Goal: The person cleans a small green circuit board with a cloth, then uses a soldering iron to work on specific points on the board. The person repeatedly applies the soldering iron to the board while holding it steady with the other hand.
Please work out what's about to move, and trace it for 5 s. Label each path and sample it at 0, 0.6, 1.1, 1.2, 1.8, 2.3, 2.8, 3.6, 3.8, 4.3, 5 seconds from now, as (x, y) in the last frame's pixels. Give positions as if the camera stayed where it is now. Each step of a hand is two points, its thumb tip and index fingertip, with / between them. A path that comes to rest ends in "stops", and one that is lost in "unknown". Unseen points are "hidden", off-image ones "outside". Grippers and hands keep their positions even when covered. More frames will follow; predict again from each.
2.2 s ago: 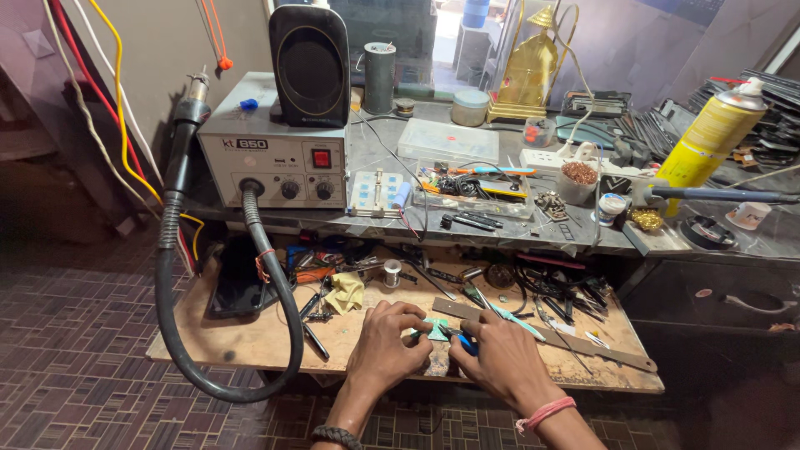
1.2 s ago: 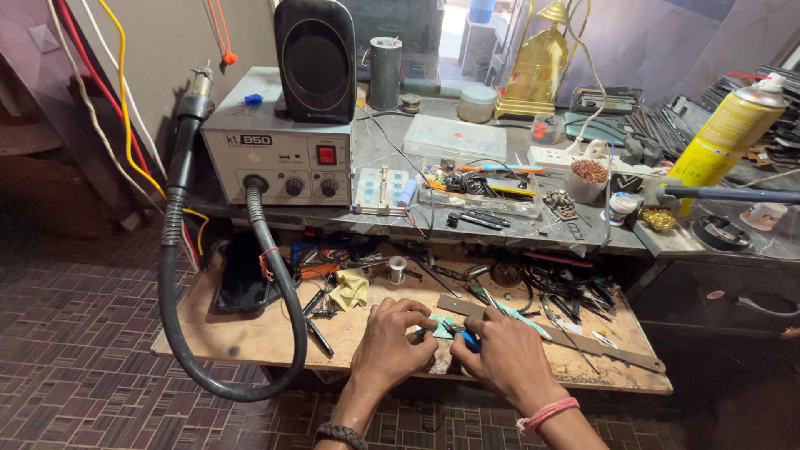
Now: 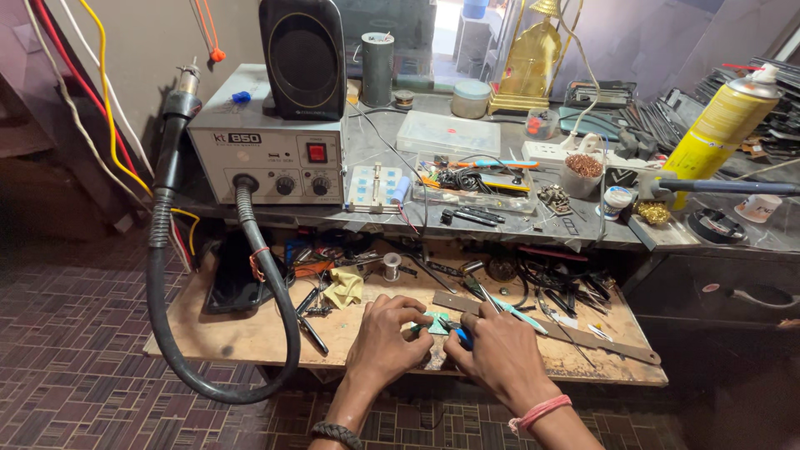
blue-handled cutting pliers: (462, 335) (463, 336) (467, 339) (466, 340) (457, 332) (458, 331) (460, 330) (485, 341) (483, 341) (482, 343) (551, 320)
left hand: (425, 334)/(428, 324) (425, 333)/(428, 325) (425, 333)/(429, 324) (425, 333)/(429, 323) (425, 334)/(428, 327) (425, 334)/(426, 326) (425, 336)/(427, 328) (403, 319)/(411, 296) (420, 327)/(410, 304) stops
right hand: (452, 335)/(466, 325) (449, 336)/(473, 340) (453, 338)/(474, 340) (455, 339)/(469, 331) (451, 333)/(486, 344) (448, 333)/(484, 343) (448, 329)/(478, 341) (464, 334)/(484, 342) (459, 336)/(483, 343) (459, 336)/(481, 340) (554, 287)/(585, 265)

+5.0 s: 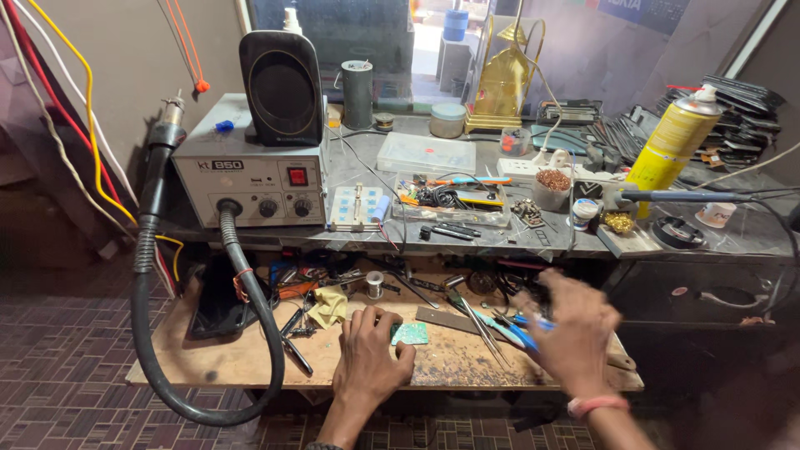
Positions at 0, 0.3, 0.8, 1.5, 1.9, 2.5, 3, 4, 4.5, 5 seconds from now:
blue-grey soldering iron: (672, 196) (667, 197) (702, 272) (485, 353) (489, 357) (491, 364) (510, 364) (485, 363) (498, 372) (483, 379)
right hand: (527, 298)/(556, 275) (689, 181)/(685, 186) (769, 277)/(702, 274) (460, 342)/(462, 333) (472, 341)/(475, 341) (472, 344)/(472, 345) (485, 338)/(485, 341) (464, 348)/(470, 338) (478, 358)/(490, 346) (467, 359)/(474, 347)

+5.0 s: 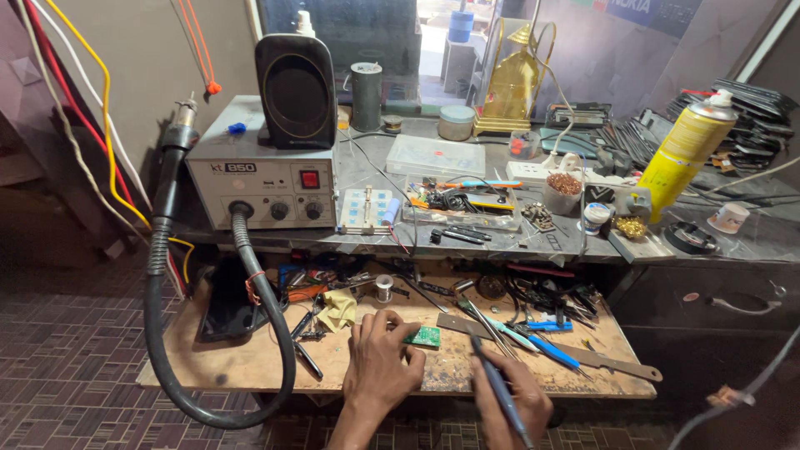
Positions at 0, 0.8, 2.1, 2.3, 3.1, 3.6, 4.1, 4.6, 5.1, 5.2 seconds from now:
blue-grey soldering iron: (498, 385) (492, 388) (514, 362) (513, 351) (508, 353) (515, 352) (512, 354) (512, 350) (503, 350) (501, 348)
right hand: (480, 364)/(487, 352) (479, 362)/(484, 347) (488, 339)/(491, 329) (497, 329)/(487, 321) (475, 334)/(469, 324) (479, 332)/(471, 321) (472, 337)/(471, 326) (472, 332)/(467, 324) (457, 337)/(462, 328) (456, 340)/(461, 333)

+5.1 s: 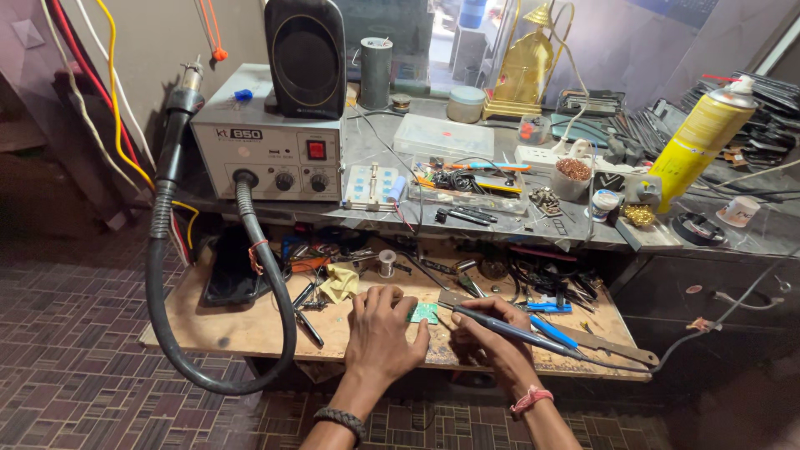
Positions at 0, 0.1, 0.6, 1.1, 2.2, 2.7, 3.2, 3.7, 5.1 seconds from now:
blue-grey soldering iron: (504, 329) (501, 327) (501, 326) (501, 327) (503, 328) (503, 327) (505, 326) (501, 325) (686, 231)
right hand: (459, 315)/(463, 306) (457, 318)/(462, 311) (454, 318)/(457, 313) (455, 317)/(457, 314) (456, 317)/(462, 319) (455, 315)/(460, 318) (455, 313)/(462, 319) (465, 305)/(472, 309) (650, 217)/(654, 215)

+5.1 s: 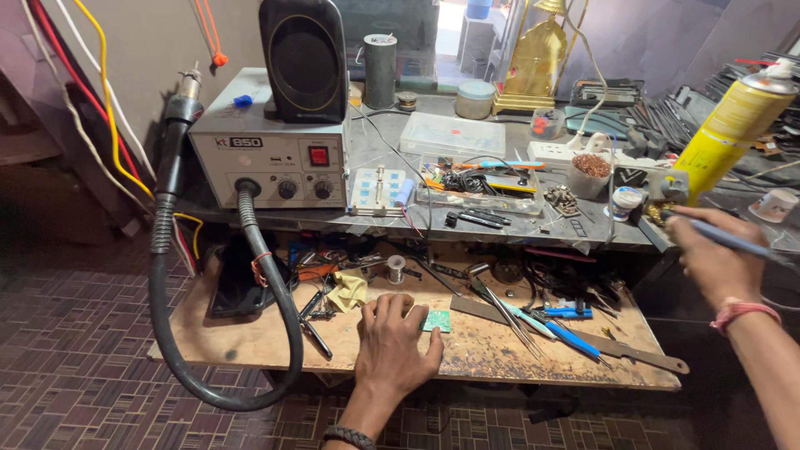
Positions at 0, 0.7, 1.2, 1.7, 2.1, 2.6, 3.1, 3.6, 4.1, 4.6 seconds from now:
blue-grey soldering iron: (716, 234) (684, 222) (694, 222) (720, 245) (759, 235) (522, 342) (511, 342) stops
right hand: (676, 219)/(681, 216) (655, 217)/(667, 214) (655, 215)/(663, 217) (686, 217)/(688, 223) (725, 209)/(733, 215) (481, 321)/(481, 310) (470, 330)/(474, 325) stops

